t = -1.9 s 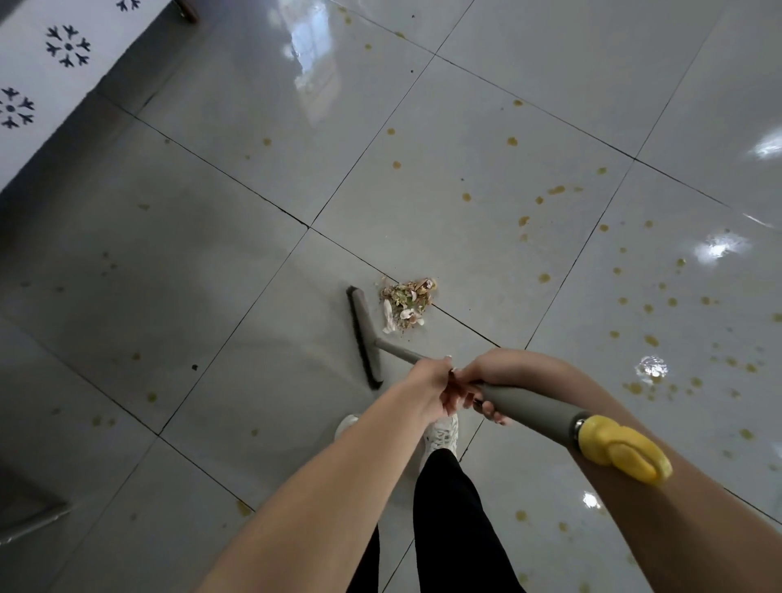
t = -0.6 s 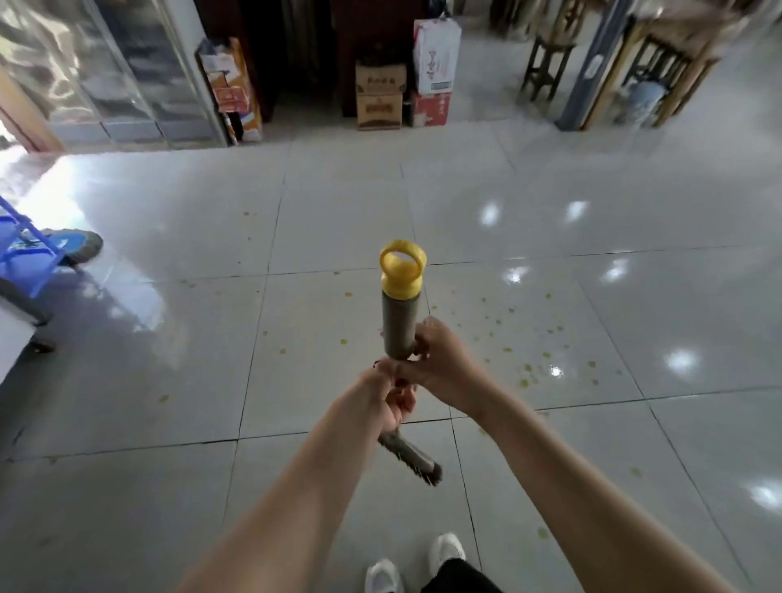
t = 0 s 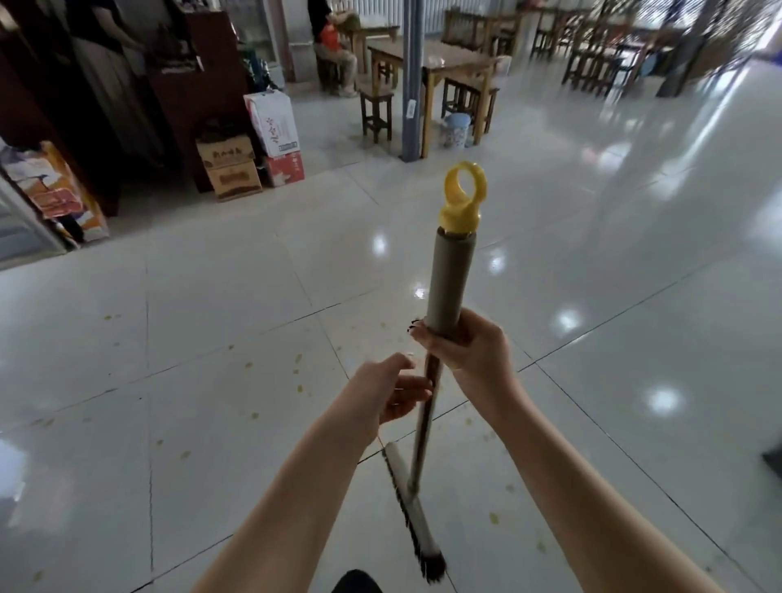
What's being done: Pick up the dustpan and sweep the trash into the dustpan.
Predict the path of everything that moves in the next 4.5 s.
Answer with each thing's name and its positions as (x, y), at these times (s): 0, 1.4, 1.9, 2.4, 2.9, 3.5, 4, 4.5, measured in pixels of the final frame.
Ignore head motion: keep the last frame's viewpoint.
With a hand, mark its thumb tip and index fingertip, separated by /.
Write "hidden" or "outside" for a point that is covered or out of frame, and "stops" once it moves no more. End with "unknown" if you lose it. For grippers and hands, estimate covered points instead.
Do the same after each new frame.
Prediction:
gray broom with yellow loop: (431, 385) (764, 482) outside outside outside outside outside outside
left hand: (416, 361)/(422, 367) (601, 277)/(619, 281) (649, 247)/(666, 246) (714, 201)/(727, 201) outside outside outside outside
right hand: (408, 335)/(419, 324) outside outside outside outside outside outside outside

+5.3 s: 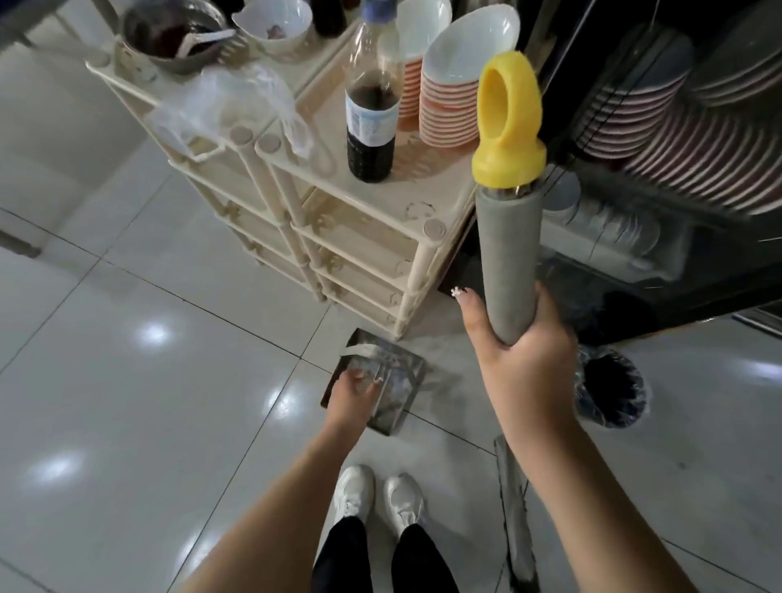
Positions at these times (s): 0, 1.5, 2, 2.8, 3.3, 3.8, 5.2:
gray broom with yellow loop: (510, 306) (776, 567) hidden hidden hidden hidden hidden
metal dustpan with handle: (381, 377) (408, 398) (458, 441) outside outside outside outside
left hand: (379, 380)/(362, 373) (475, 398)/(466, 373) (601, 528)/(582, 550) unknown
right hand: (459, 293)/(494, 312) (718, 352)/(776, 399) unknown

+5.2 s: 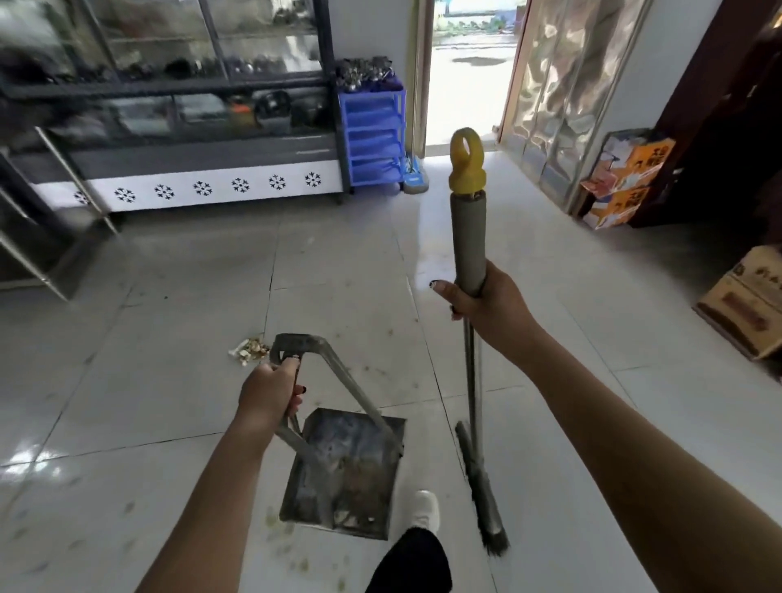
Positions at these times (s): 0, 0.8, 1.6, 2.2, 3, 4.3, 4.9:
gray broom with yellow loop: (473, 348) (439, 186) (402, 148) (325, 143) (249, 173) (225, 247) (235, 263)
metal dustpan with handle: (343, 462) (369, 296) (402, 231) (339, 218) (290, 222) (264, 304) (262, 301)
left hand: (293, 360)/(296, 380) (333, 245)/(343, 262) (339, 200)/(352, 217) (301, 210)/(310, 213) (271, 228)/(275, 226) (268, 296)/(270, 309) (262, 297)/(260, 307)
right hand: (431, 280)/(456, 278) (410, 158)/(423, 157) (380, 136)/(382, 135) (308, 137)/(310, 137) (235, 174)/(234, 171) (233, 245)/(227, 247) (243, 271)/(244, 262)

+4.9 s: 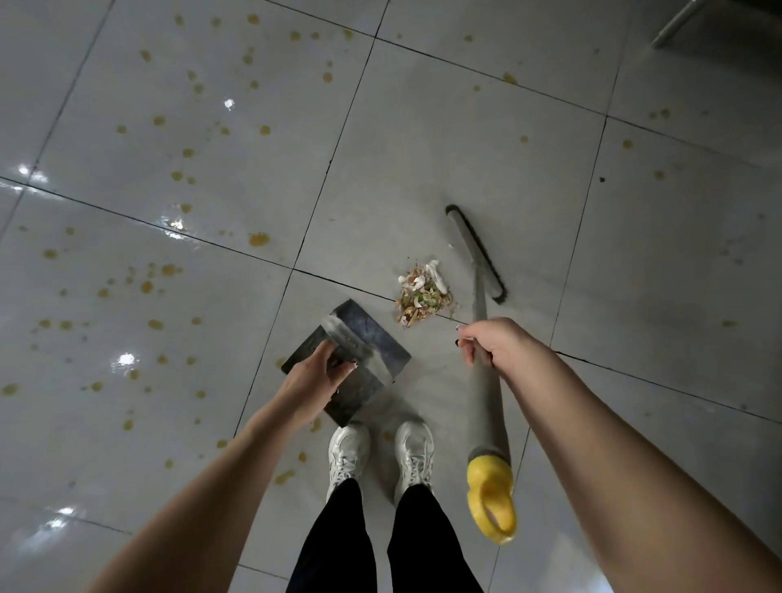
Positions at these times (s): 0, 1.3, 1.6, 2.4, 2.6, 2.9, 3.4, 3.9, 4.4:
gray broom with yellow loop: (480, 324) (468, 370) (474, 379) (445, 376) (442, 381) (481, 356) (442, 389) (477, 356) (454, 394)
pile of food scraps: (422, 293) (389, 318) (387, 320) (381, 327) (373, 325) (363, 321) (364, 321) (364, 325) hidden
left hand: (352, 361)/(343, 347) (365, 336)/(352, 321) (353, 346)/(342, 329) (347, 351)/(337, 342) (345, 353)/(334, 344) (343, 356)/(333, 346) (343, 360)/(333, 349) (343, 373)/(331, 358) (344, 367)/(326, 361)
right hand: (457, 336)/(462, 351) (471, 377)/(466, 382) (473, 379)/(465, 380) (443, 391)/(442, 395) (437, 391)/(432, 402) (483, 355)/(477, 357) (438, 397)/(441, 408) (472, 357)/(477, 369) (448, 394)/(462, 413)

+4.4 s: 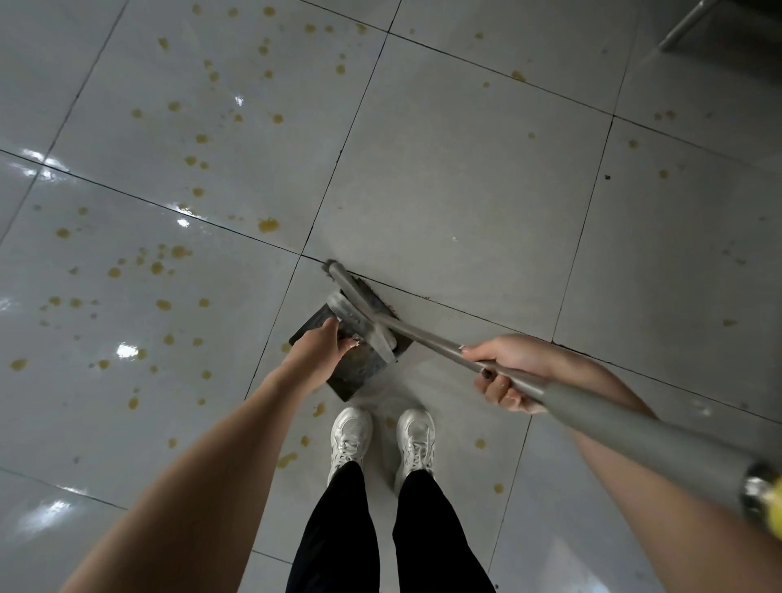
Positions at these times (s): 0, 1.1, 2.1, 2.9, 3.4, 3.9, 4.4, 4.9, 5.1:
gray broom with yellow loop: (464, 357) (496, 334) (466, 351) (434, 331) (405, 354) (402, 346) (420, 340) (452, 333) (488, 314)
metal dustpan with handle: (354, 341) (343, 353) (300, 341) (300, 329) (302, 328) (306, 327) (307, 329) (302, 337) (305, 350)
pile of food scraps: hidden (343, 329) (305, 332) (296, 324) (292, 325) (297, 325) (296, 331) (296, 340) (294, 355)
left hand: (354, 338)/(336, 332) (318, 361)/(304, 364) (304, 307)/(288, 307) (294, 302)/(281, 294) (298, 300)/(284, 291) (293, 303)/(283, 292) (288, 310)/(278, 301) (283, 332)/(270, 328) (281, 338)/(266, 338)
right hand: (457, 358)/(472, 374) (490, 336)/(486, 339) (463, 351)/(468, 370) (430, 327)/(436, 339) (398, 347)/(411, 362) (398, 348)/(403, 353) (415, 342)/(406, 344) (448, 333)/(432, 337) (485, 316)/(470, 318)

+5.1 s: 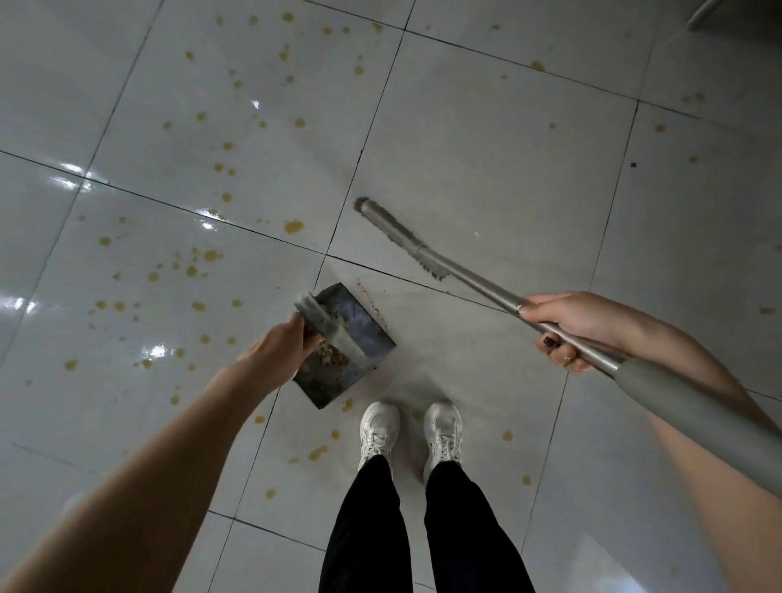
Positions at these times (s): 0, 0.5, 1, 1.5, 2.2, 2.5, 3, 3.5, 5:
gray broom with yellow loop: (520, 308) (568, 308) (517, 289) (457, 268) (466, 275) (480, 277) (442, 348) (462, 324) (406, 382)
metal dustpan with handle: (341, 346) (366, 381) (405, 378) (405, 367) (363, 371) (344, 370) (333, 375) (319, 382) (310, 401)
pile of food scraps: (331, 351) (364, 377) (404, 375) (402, 364) (359, 368) (336, 372) (325, 377) (307, 387) (294, 403)
left hand: (318, 335)/(304, 335) (339, 324)/(326, 340) (352, 316)/(354, 338) (351, 319)/(351, 331) (331, 327)/(315, 333) (325, 330)/(304, 332) (321, 339)/(300, 334) (304, 350)/(285, 343) (283, 380)/(264, 378)
right hand: (518, 310)/(502, 312) (560, 315)/(555, 317) (508, 292)/(500, 287) (448, 273)/(446, 274) (460, 282)/(454, 282) (475, 281)/(471, 284) (434, 349)/(453, 364) (456, 328)/(445, 335) (394, 375)/(410, 390)

